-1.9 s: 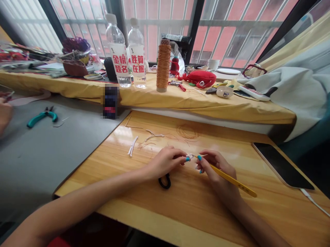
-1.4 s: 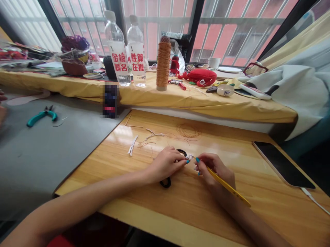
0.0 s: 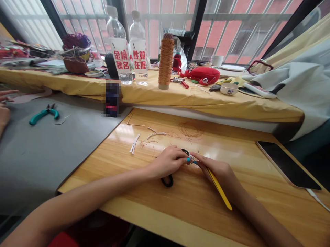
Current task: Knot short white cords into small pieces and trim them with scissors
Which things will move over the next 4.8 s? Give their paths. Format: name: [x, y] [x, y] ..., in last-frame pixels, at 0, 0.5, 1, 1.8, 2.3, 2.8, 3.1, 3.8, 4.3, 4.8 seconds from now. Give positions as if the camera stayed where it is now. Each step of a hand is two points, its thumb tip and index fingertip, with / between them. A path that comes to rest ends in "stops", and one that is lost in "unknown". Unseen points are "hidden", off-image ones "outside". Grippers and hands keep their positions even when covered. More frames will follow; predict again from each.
yellow tweezers: [216, 183] [216, 185] [225, 169] [224, 170] [222, 172] [218, 173] [216, 174] [214, 178] [233, 161] [219, 166]
small knotted white cord piece: [191, 158] [192, 160] [192, 160] [192, 156] [191, 155] [192, 159] [191, 160] [191, 160] [187, 170] [188, 169]
left hand: [188, 159]/[190, 165] [188, 159]/[190, 165] [189, 159]/[190, 165] [187, 157]/[190, 162] [189, 155]/[189, 155] [190, 157]/[189, 157] [189, 158]/[188, 157] [189, 155]/[186, 159] [187, 165]/[190, 166] [186, 166]/[188, 169]
right hand: [198, 163]/[188, 153] [199, 163]/[191, 157] [195, 159]/[192, 160] [197, 158]/[191, 155] [196, 158]/[190, 157] [193, 162]/[190, 164] [193, 163]/[190, 166] [193, 164]/[189, 165] [206, 151]/[205, 153] [194, 161]/[200, 167]

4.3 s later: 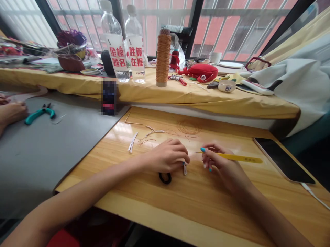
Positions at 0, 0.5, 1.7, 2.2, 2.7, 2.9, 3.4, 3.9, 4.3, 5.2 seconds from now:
yellow tweezers: [229, 157] [216, 162] [215, 167] [215, 171] [217, 166] [217, 165] [215, 168] [213, 169] [227, 182] [220, 174]
small knotted white cord piece: [185, 167] [186, 166] hidden hidden hidden hidden hidden hidden [188, 156] [189, 155]
left hand: [184, 162]/[188, 163] [183, 163]/[186, 166] [183, 164]/[184, 167] [179, 167]/[185, 168] [184, 164]/[186, 166] [183, 165]/[186, 166] [181, 165]/[185, 166] [186, 168]/[184, 166] [190, 163]/[187, 151] [188, 160]/[191, 152]
right hand: [204, 148]/[202, 150] [192, 158]/[198, 164] [191, 161]/[198, 168] [190, 159]/[197, 168] [192, 159]/[200, 168] [192, 158]/[200, 167] [191, 160]/[198, 169] [192, 160]/[198, 169] [198, 159]/[202, 169] [191, 156]/[193, 164]

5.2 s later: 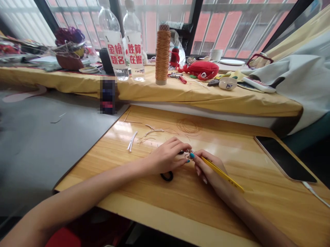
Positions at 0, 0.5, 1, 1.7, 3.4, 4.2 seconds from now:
yellow tweezers: [221, 173] [224, 173] [216, 174] [230, 158] [230, 133] [230, 133]
small knotted white cord piece: [189, 154] [190, 149] [189, 150] [207, 137] [213, 129] [213, 129]
orange thread spool: [162, 55] [162, 55] [162, 55] [162, 55] hidden [234, 163]
left hand: [188, 159]/[191, 151] [187, 152]/[187, 152] [188, 153]/[187, 156] [183, 144]/[182, 139] [166, 132]/[166, 133] [183, 131]/[184, 128]
right hand: [191, 155]/[193, 163] [194, 153]/[191, 156] [191, 156]/[191, 160] [209, 144]/[206, 148] unknown

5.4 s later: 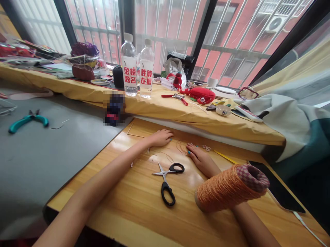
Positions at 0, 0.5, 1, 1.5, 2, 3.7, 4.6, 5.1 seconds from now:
coil of thin orange thread: [184, 147] [192, 145] [194, 145] [190, 151] [187, 151] [194, 141] [190, 139] [190, 137]
left hand: [171, 138]/[174, 136] [167, 137]/[172, 135] [158, 135]/[158, 138] [181, 148]/[185, 145] [178, 142]/[180, 143] [188, 139]/[190, 136] [176, 130]/[179, 127] [175, 124]/[177, 120]
right hand: [189, 153]/[185, 146] [193, 149]/[190, 143] [201, 145]/[198, 139] [194, 150]/[192, 140] [192, 151]/[195, 139] unknown

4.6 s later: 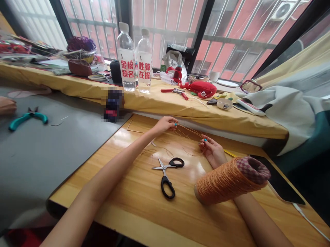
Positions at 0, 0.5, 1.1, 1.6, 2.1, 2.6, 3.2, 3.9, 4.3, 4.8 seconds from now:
coil of thin orange thread: [191, 134] [191, 132] [187, 131] [191, 138] [188, 141] [188, 143] [188, 142] stops
left hand: [176, 125]/[179, 122] [175, 119]/[177, 115] [165, 107]/[167, 103] [154, 95]/[157, 90] [207, 104]/[214, 99] [178, 133]/[180, 130] [177, 142]/[181, 134] [177, 138]/[179, 140] [168, 140]/[169, 129] [154, 136]/[148, 136]

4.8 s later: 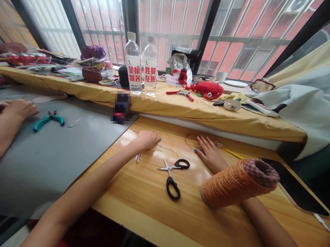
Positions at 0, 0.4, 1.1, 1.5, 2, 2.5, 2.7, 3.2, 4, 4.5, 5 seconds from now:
curved white cord pieces with thread: [157, 140] [167, 128] [194, 164] [191, 172] stops
straight white cord pieces: [138, 158] [138, 158] [138, 158] [164, 168] [188, 177] [193, 183] stops
left hand: [160, 138]/[154, 138] [166, 129]/[163, 135] [193, 161]/[189, 167] [154, 145]/[148, 147] [192, 165]/[185, 167] [154, 151]/[160, 143] [154, 146]/[159, 136] [161, 135]/[164, 126] [137, 140]/[131, 126] [134, 122]/[136, 117] unknown
right hand: [197, 150]/[198, 138] [196, 149]/[197, 138] [197, 150]/[197, 139] [197, 149]/[196, 139] [197, 149]/[197, 140] [196, 149]/[196, 139] [196, 149]/[196, 139] [196, 149]/[197, 139] [197, 149]/[196, 141] [197, 149]/[197, 141] [200, 145]/[206, 137]

